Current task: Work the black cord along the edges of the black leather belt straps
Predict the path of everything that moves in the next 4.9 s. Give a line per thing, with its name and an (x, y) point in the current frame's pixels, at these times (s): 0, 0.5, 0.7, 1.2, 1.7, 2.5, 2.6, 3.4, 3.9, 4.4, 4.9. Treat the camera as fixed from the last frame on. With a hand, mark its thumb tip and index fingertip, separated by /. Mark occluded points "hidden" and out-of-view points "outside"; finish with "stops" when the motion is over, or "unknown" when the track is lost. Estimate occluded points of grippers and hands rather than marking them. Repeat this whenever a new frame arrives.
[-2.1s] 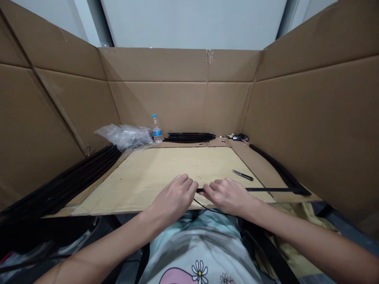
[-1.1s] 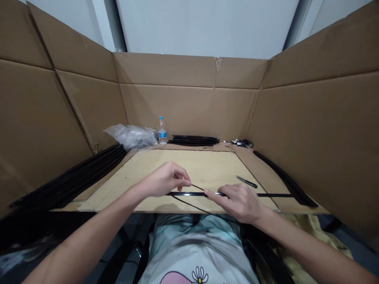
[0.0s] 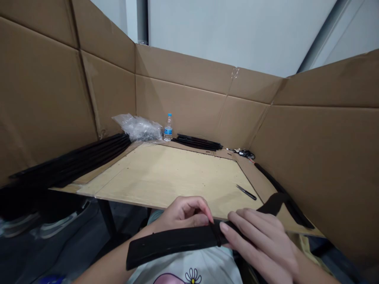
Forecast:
black leather belt strap: (228, 230) (229, 199) (229, 194) (233, 199) (223, 202) (228, 212) (229, 208) (226, 233) (233, 247) (215, 193) (218, 202)
thin black cord: (216, 233) (209, 197) (208, 194) (204, 207) (198, 201) (187, 204) (183, 197) (214, 238) (219, 257) (205, 202) (208, 180)
left hand: (210, 218)/(210, 225) (208, 201)/(208, 212) (202, 200)/(207, 211) (202, 191)/(200, 196) (198, 184)/(200, 194) (160, 197)/(155, 200) (149, 187)/(147, 191) (210, 227)/(212, 230) (215, 243)/(212, 251) (209, 191)/(202, 197) (215, 183)/(208, 179)
right hand: (233, 233)/(218, 229) (221, 201)/(218, 194) (216, 192)/(216, 187) (208, 193)/(211, 192) (209, 203)/(205, 194) (232, 213)/(224, 210) (234, 212)/(224, 207) (224, 237)/(219, 219) (236, 256)/(226, 229) (218, 200)/(222, 196) (221, 184)/(221, 192)

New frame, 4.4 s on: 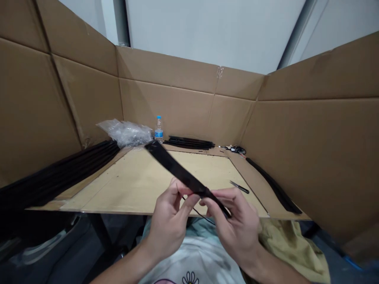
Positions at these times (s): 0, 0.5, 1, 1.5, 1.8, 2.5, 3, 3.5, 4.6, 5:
black leather belt strap: (204, 193) (209, 201) (211, 202) (210, 208) (208, 209) (205, 212) (205, 214) (203, 214) (205, 211) (201, 205)
thin black cord: (195, 204) (199, 180) (202, 179) (200, 183) (197, 184) (197, 189) (195, 193) (194, 193) (191, 196) (193, 202)
left hand: (198, 192)/(192, 199) (205, 183)/(199, 179) (203, 183)/(203, 177) (199, 189)/(199, 181) (198, 191)/(198, 184) (195, 195)/(196, 192) (191, 199)/(194, 195) (192, 199)/(194, 195) (198, 202)/(193, 195) (199, 206)/(188, 209)
right hand: (207, 200)/(211, 195) (211, 183)/(212, 191) (212, 183)/(211, 176) (209, 188)/(209, 180) (203, 194)/(207, 181) (196, 200)/(204, 189) (195, 201)/(203, 192) (195, 199)/(202, 192) (203, 196)/(194, 209) (200, 206)/(190, 197)

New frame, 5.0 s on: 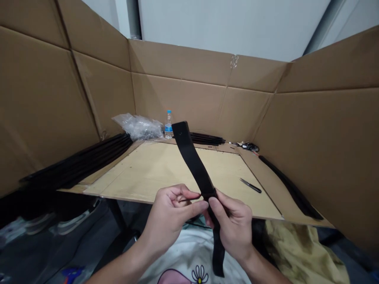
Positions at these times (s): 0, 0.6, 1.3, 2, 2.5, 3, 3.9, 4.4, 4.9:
black leather belt strap: (210, 201) (199, 197) (207, 211) (205, 206) (210, 207) (206, 201) (208, 210) (210, 202) (214, 206)
thin black cord: (201, 196) (191, 196) (197, 198) (192, 192) (198, 195) (195, 195) (198, 195) (197, 189) (202, 194)
left hand: (209, 201)/(197, 203) (207, 205)/(195, 195) (209, 206)/(191, 201) (208, 206)/(192, 197) (208, 201)/(191, 201) (212, 220)/(191, 200) (208, 202)/(191, 200) (208, 201)/(197, 191) (209, 201)/(199, 198)
right hand: (209, 201)/(199, 192) (201, 205)/(199, 183) (200, 212)/(204, 207) (201, 214)/(199, 193) (204, 206)/(215, 203) (210, 217)/(203, 196) (208, 203)/(215, 210) (205, 202)/(200, 196) (202, 213)/(214, 206)

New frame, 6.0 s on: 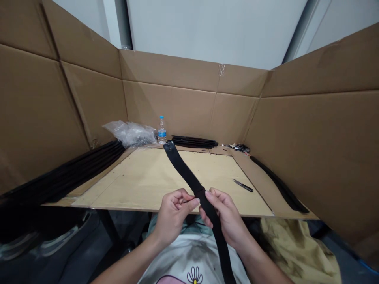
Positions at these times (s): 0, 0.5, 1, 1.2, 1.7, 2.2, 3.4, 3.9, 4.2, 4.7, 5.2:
black leather belt strap: (208, 208) (207, 207) (203, 204) (202, 203) (203, 211) (203, 207) (205, 214) (203, 203) (197, 206) (204, 217) (203, 208)
thin black cord: (197, 194) (197, 194) (194, 191) (191, 195) (194, 198) (193, 192) (194, 201) (193, 194) (190, 199) (196, 206) (193, 194)
left hand: (202, 199)/(192, 206) (201, 198)/(192, 205) (193, 194)/(186, 202) (198, 204)/(186, 201) (200, 205)/(187, 205) (196, 198)/(184, 200) (204, 212)/(196, 208) (201, 207)/(186, 200) (204, 215)/(192, 203) (204, 221)/(202, 211) (200, 200)/(192, 199)
right hand: (205, 190)/(209, 205) (206, 192)/(210, 204) (206, 198)/(209, 203) (203, 206)/(198, 195) (196, 218)/(204, 211) (203, 200)/(201, 200) (204, 199)/(208, 208) (204, 202)/(201, 199) (198, 222)/(197, 210) (197, 235)/(209, 215) (203, 203)/(210, 204)

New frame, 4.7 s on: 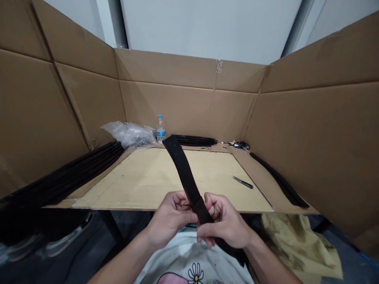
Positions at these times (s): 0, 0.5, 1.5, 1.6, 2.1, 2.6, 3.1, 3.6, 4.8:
black leather belt strap: (203, 215) (202, 206) (198, 202) (195, 201) (202, 206) (204, 209) (202, 202) (201, 206) (202, 209)
thin black cord: (195, 204) (192, 193) (190, 193) (190, 193) (190, 194) (192, 197) (193, 190) (192, 196) (192, 196)
left hand: (203, 220)/(201, 209) (199, 198)/(191, 198) (200, 201)/(188, 199) unknown
right hand: (197, 233)/(208, 213) (201, 201)/(209, 202) (194, 203)/(204, 207) (192, 206)/(203, 208) (192, 213)/(194, 198) (203, 194)/(207, 207) (205, 195)/(206, 201) (194, 226)/(204, 208) (196, 215)/(202, 207)

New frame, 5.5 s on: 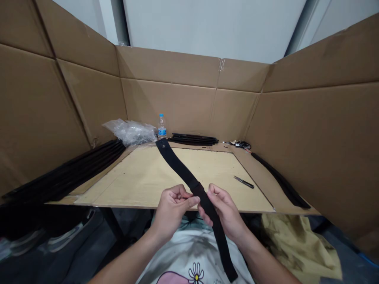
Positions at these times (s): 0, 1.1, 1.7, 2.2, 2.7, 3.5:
thin black cord: (195, 190) (193, 195) (189, 191) (194, 194) (196, 191) (196, 200)
left hand: (202, 197)/(188, 202) (202, 206)/(188, 203) (199, 199)/(184, 198) (203, 207)/(195, 205) (203, 196)/(186, 202) (207, 213)/(188, 207)
right hand: (207, 190)/(210, 202) (202, 200)/(209, 206) (200, 201)/(197, 195) (201, 204)/(209, 204) (206, 190)/(211, 202) (199, 218)/(210, 209)

